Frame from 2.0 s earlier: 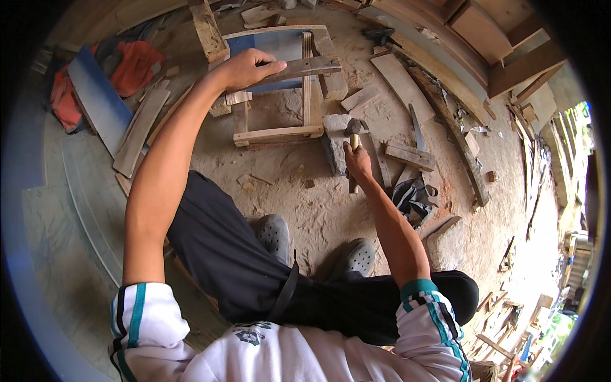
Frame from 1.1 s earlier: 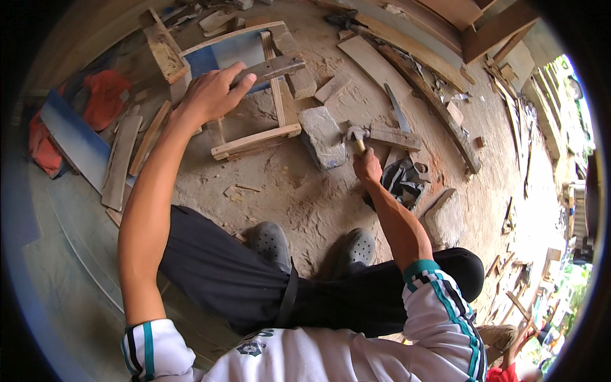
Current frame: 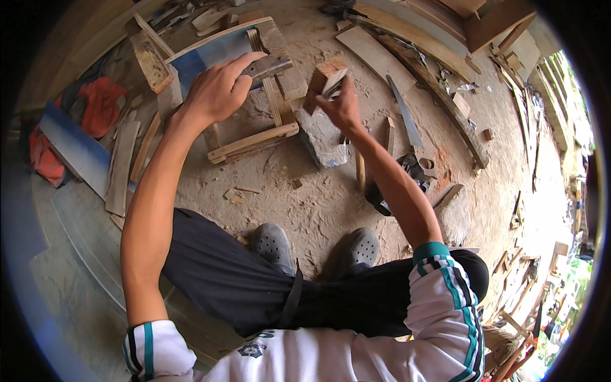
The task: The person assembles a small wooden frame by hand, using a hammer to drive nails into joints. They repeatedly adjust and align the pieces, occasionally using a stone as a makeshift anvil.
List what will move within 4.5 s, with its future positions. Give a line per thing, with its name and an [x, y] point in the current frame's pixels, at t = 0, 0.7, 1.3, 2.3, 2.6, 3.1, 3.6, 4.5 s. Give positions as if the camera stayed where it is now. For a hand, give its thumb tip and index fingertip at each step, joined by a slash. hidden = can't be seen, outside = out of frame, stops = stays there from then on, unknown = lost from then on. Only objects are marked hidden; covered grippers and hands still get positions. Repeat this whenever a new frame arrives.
claw hammer with wooden handle: [360, 164] [360, 164] [360, 164] [360, 164] [360, 164] [360, 164] [360, 164] [354, 62]
thick wooden block: [324, 84] [295, 96] [293, 98] [291, 95] [292, 97] [291, 96] [292, 107] [292, 107]
left hand: [245, 76]/[261, 54] [250, 76]/[268, 53] [255, 77]/[267, 52] [262, 77]/[270, 55] [268, 83]/[269, 53] [252, 85]/[247, 65] [252, 77]/[254, 63] [250, 77]/[247, 71]
right hand: [316, 98]/[338, 77] [280, 109]/[306, 83] [278, 112]/[302, 84] [281, 108]/[299, 85] [281, 110]/[300, 88] [280, 111]/[299, 88] [364, 121]/[376, 127] [354, 69]/[362, 83]

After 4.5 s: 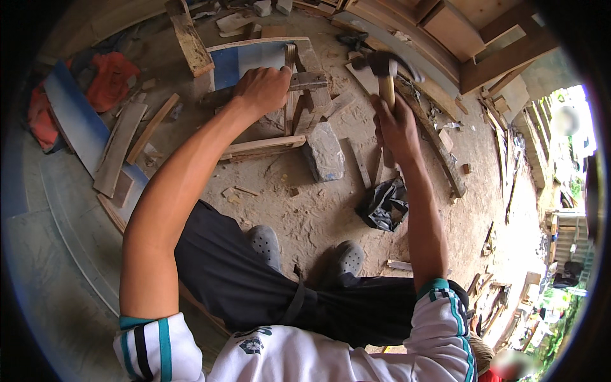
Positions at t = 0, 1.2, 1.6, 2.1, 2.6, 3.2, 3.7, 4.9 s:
claw hammer with wooden handle: [387, 94] [349, 87] [346, 84] [366, 66] [376, 64] [363, 83] [382, 100] [360, 133]
left hand: [282, 85]/[280, 79] [276, 87]/[278, 85] [276, 89]/[276, 87] [282, 85]/[278, 84] [277, 88]/[276, 85] [273, 89]/[273, 86] [273, 94]/[275, 84] [276, 90]/[266, 61]
right hand: [375, 98]/[376, 109] [341, 101]/[352, 115] [332, 103]/[345, 114] [348, 79]/[357, 93] [353, 82]/[362, 94] [347, 96]/[354, 113] [355, 97]/[356, 110] [335, 127]/[336, 137]

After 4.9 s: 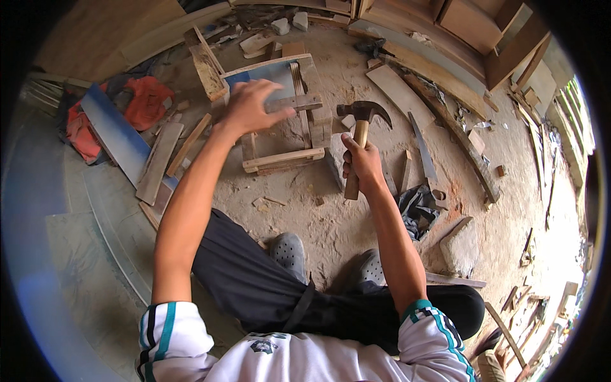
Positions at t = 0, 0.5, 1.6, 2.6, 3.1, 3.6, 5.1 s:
claw hammer with wooden handle: [360, 138] [347, 107] [346, 111] [381, 202] stops
left hand: [284, 106]/[273, 80] [223, 103]/[233, 112] [222, 105]/[236, 112] [225, 107]/[235, 113] [225, 108]/[226, 110] [224, 110]/[232, 113] [212, 121]/[220, 125]
right hand: [344, 136]/[348, 145] [326, 109]/[332, 105] [331, 109]/[336, 113] [369, 138]/[379, 125] [356, 99]/[357, 99] [327, 101]/[334, 93] [317, 85]/[309, 98]

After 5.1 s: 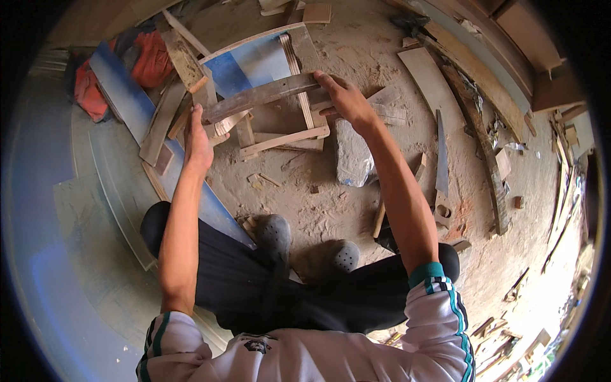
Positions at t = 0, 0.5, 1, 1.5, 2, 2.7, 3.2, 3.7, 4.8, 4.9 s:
small wooden frame with blue panel: [260, 95] [261, 100] [253, 111] [263, 96] [295, 92] [294, 97] [289, 89] [226, 130] [243, 130] [244, 131]
short flat wooden slat: [298, 144] [298, 144] [254, 140] [261, 138] [229, 167] stops
left hand: [198, 103]/[210, 103] [195, 109]/[203, 107] [194, 124]/[202, 119] [206, 115]/[217, 112] [214, 113]/[226, 111] [217, 129]/[205, 120] [205, 117]/[205, 107] [154, 179]/[167, 170] [184, 153]/[190, 148] [183, 158]/[190, 151]
right hand: [324, 69]/[316, 78] [280, 162]/[277, 143] [294, 143]/[283, 136] [302, 135]/[288, 121] [343, 100]/[345, 92] [329, 102]/[329, 93] [326, 100]/[327, 94] [318, 139]/[313, 125] [309, 128]/[302, 121] [309, 130]/[302, 124]

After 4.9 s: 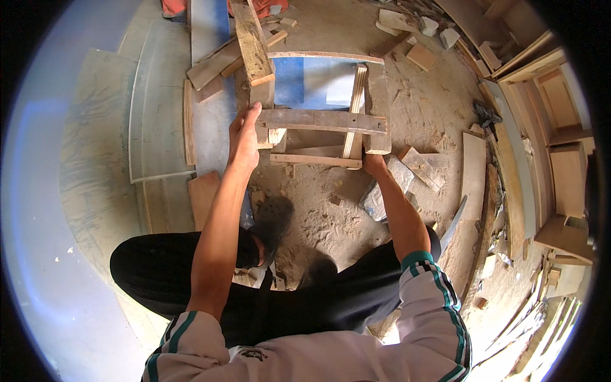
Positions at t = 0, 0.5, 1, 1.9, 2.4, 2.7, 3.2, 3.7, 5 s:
small wooden frame with blue panel: [315, 115] [338, 106] [311, 118] [316, 114] [307, 112] [303, 108] [297, 113] [313, 115] [307, 113]
thick wooden block: [422, 169] [422, 169] [422, 169] [424, 164] [449, 139] [408, 156] [285, 172] [285, 161] [279, 154]
left hand: [258, 103]/[263, 100] [259, 106]/[265, 104] [251, 115]/[255, 109] [263, 108]/[262, 102] [273, 118]/[266, 101] [278, 122]/[280, 102] [275, 118]/[281, 102] [278, 116]/[272, 91] [280, 113]/[284, 110]
right hand: [361, 148]/[358, 139] [366, 153]/[364, 147] [360, 152]/[364, 143] [419, 170]/[429, 153] [446, 140]/[462, 140] [410, 168]/[446, 145] [280, 184]/[311, 168] [275, 162]/[307, 153] [280, 162]/[307, 138]

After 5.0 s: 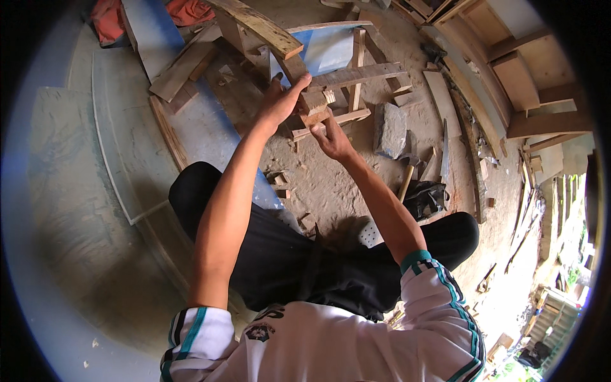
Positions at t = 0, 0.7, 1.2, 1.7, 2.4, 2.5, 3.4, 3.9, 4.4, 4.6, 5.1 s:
thick wooden block: [314, 117] [308, 120] [306, 119] [304, 114] [305, 121] [304, 122] [290, 133] [295, 118] [298, 121] [302, 120] [306, 123]
left hand: [307, 78]/[299, 80] [301, 78]/[292, 82] [300, 79]/[291, 82] [299, 76]/[293, 80] [306, 79]/[295, 81] [307, 79]/[294, 82] [303, 79]/[296, 88] [302, 82]/[298, 93] [305, 83]/[300, 94] [306, 82]/[301, 91] [308, 83]/[294, 86]
right hand: [309, 129]/[321, 103] [301, 127]/[314, 110] [301, 127]/[317, 114] [301, 127]/[314, 107] [297, 127]/[312, 112] [296, 126]/[312, 113] [287, 146]/[298, 122] [283, 121]/[303, 105] [286, 119]/[303, 103] [285, 116]/[302, 101] [302, 123]/[302, 116]

